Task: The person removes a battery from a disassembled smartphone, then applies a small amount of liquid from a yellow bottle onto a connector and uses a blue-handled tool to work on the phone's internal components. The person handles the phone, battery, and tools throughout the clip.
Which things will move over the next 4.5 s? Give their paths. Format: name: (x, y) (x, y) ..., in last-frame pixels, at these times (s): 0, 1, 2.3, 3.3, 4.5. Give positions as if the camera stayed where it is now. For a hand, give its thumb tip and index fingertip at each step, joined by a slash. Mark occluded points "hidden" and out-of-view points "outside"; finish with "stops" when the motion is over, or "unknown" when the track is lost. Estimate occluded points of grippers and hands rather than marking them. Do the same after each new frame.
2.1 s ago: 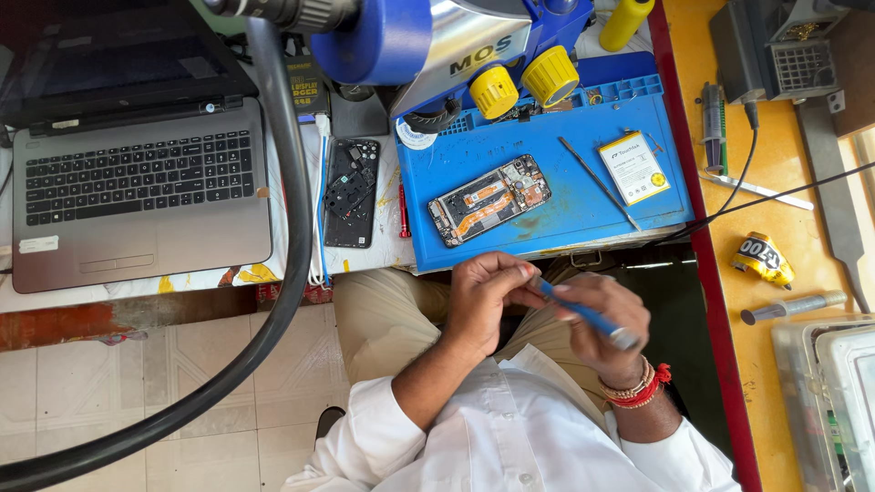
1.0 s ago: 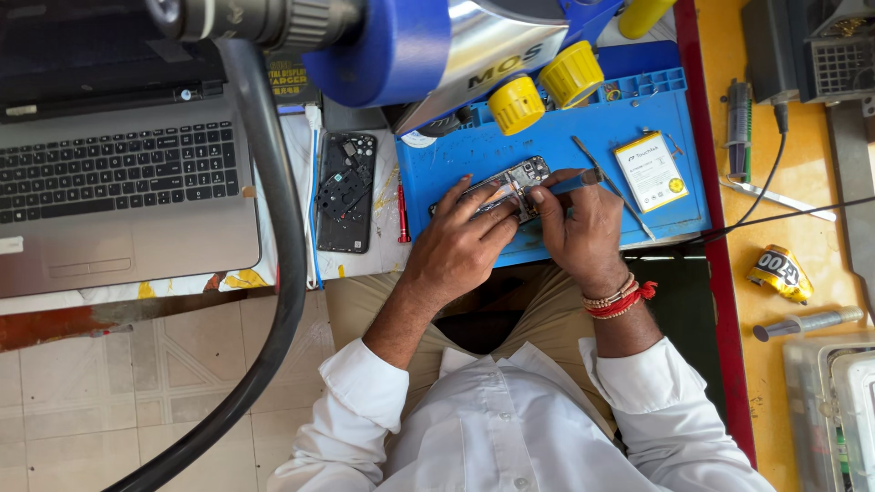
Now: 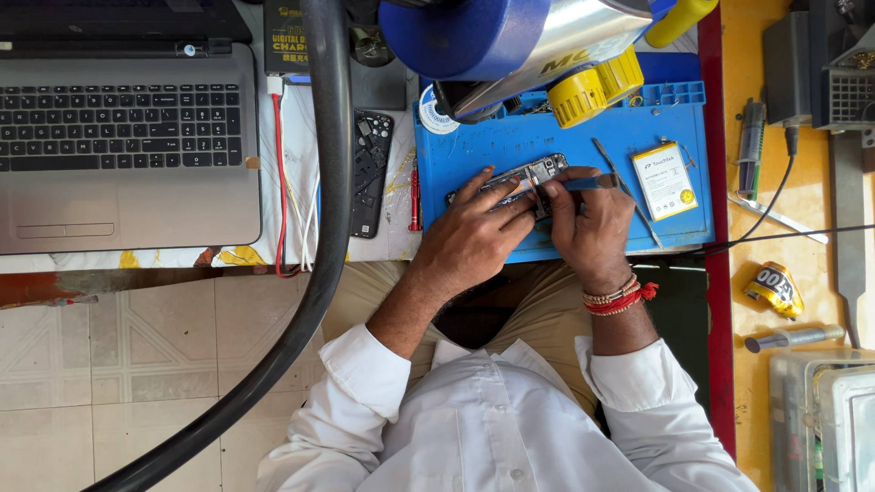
disassembled smartphone: (509, 195) (503, 199) (540, 228) (583, 234) (572, 226)
blue-handled pry tool: (581, 183) (578, 189) (640, 211) (652, 274) (638, 270)
left hand: (521, 226)/(524, 220) (515, 228)/(517, 224) (544, 263)/(554, 245) (586, 248)/(591, 219) (570, 236)/(568, 209)
right hand: (551, 183)/(563, 184) (550, 183)/(558, 188) (606, 211)/(606, 214) (634, 265)/(640, 253) (609, 256)/(622, 252)

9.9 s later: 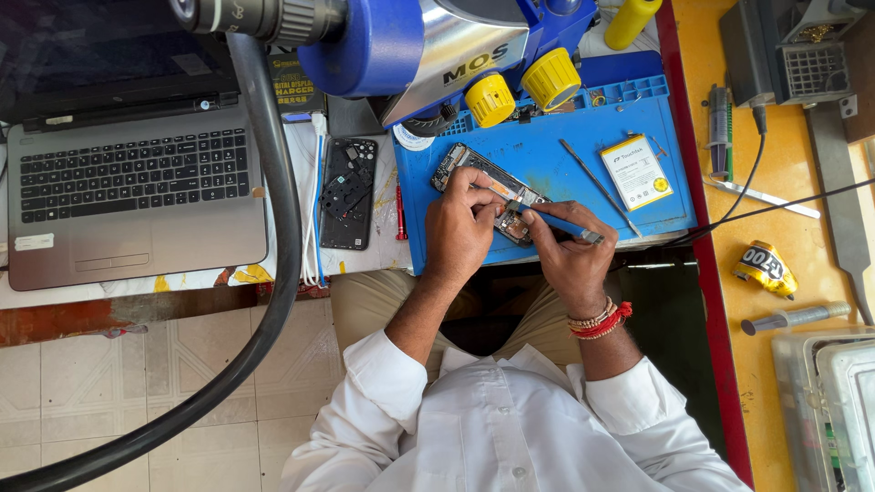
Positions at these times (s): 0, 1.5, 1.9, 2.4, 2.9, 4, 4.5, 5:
disassembled smartphone: (491, 193) (495, 201) (482, 214) (484, 210) (497, 249) (460, 310) (461, 314) (468, 307)
blue-handled pry tool: (554, 221) (588, 242) (562, 240) (564, 241) (577, 250) (507, 365) (507, 380) (503, 369)
left hand: (495, 202)/(485, 181) (496, 218)/(490, 202) (485, 250)/(483, 184) (486, 246)/(458, 183) (499, 266)/(474, 222) (452, 318)/(462, 259) (457, 309)/(461, 267) (459, 283)/(470, 256)
right hand: (526, 215)/(536, 209) (562, 221)/(561, 215) (520, 254)/(545, 224) (524, 236)/(545, 227) (529, 253)/(562, 234) (481, 294)/(476, 289) (484, 305)/(478, 304) (500, 308)/(478, 293)

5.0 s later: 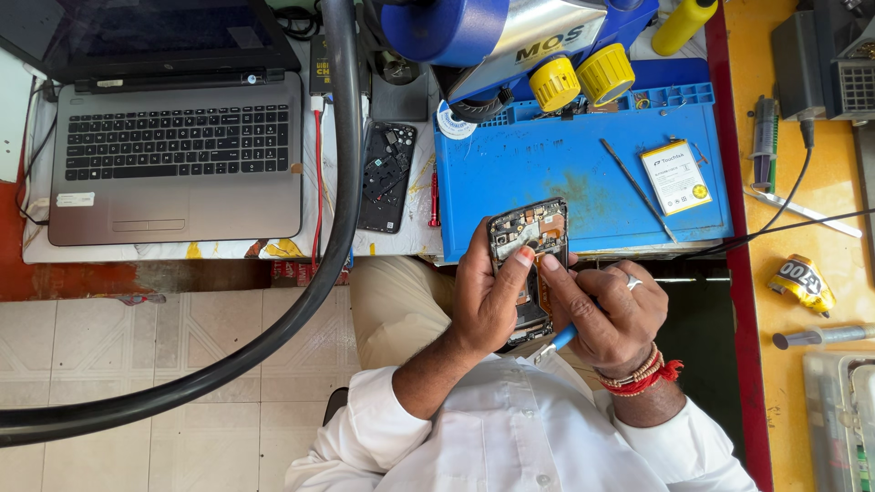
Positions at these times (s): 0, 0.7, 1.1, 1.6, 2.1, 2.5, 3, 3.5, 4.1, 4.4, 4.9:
disassembled smartphone: (530, 273) (527, 277) (527, 278) (538, 264) (534, 266) (518, 258) (411, 300) (378, 317) (407, 341) (435, 331) (458, 317)
blue-handled pry tool: (565, 336) (551, 329) (546, 321) (592, 280) (566, 293) (550, 271) (445, 303) (414, 321) (447, 351) (481, 332) (501, 327)
left hand: (523, 249)/(536, 224) (521, 250)/(530, 233) (516, 246)/(524, 226) (517, 223)/(543, 190) (522, 221)/(536, 188) (512, 206)/(537, 194) (380, 261)/(407, 250) (325, 270)/(362, 268) (373, 298)/(414, 264) (399, 284)/(446, 261) (423, 271)/(471, 253)
right hand: (561, 278)/(547, 257) (546, 279)/(540, 250) (541, 274)/(537, 249) (555, 239)/(556, 229) (548, 247)/(546, 234) (528, 247)/(520, 235) (443, 294)/(418, 267) (409, 307)/(383, 284) (415, 321)/(407, 311) (445, 307)/(446, 298) (475, 296)/(467, 285)

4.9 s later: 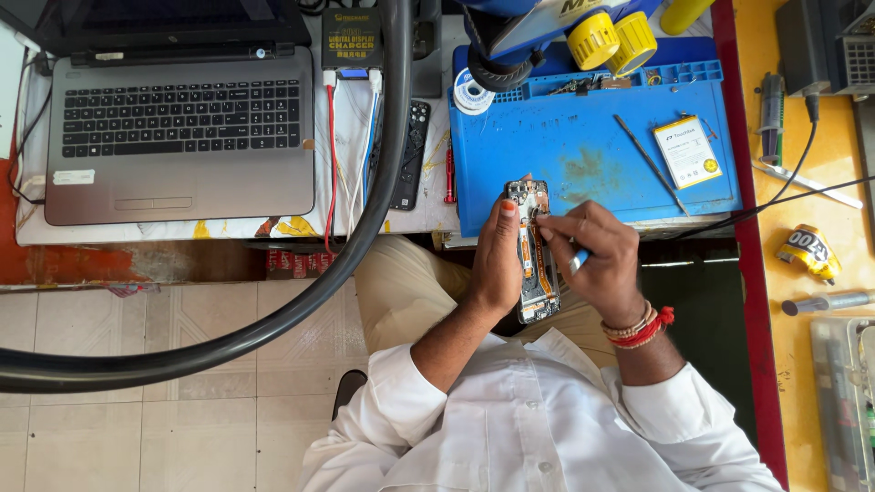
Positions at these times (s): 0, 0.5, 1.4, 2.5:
disassembled smartphone: (532, 251) (527, 239) (538, 164) (544, 147)
blue-handled pry tool: (580, 257) (548, 260) (618, 189) (629, 120)
left hand: (500, 204)/(539, 191) (488, 192)/(529, 184) (483, 178)/(512, 150) (585, 177)/(580, 132)
right hand: (549, 231)/(545, 217) (548, 239)/(531, 207) (576, 207)/(599, 131) (606, 123)/(606, 123)

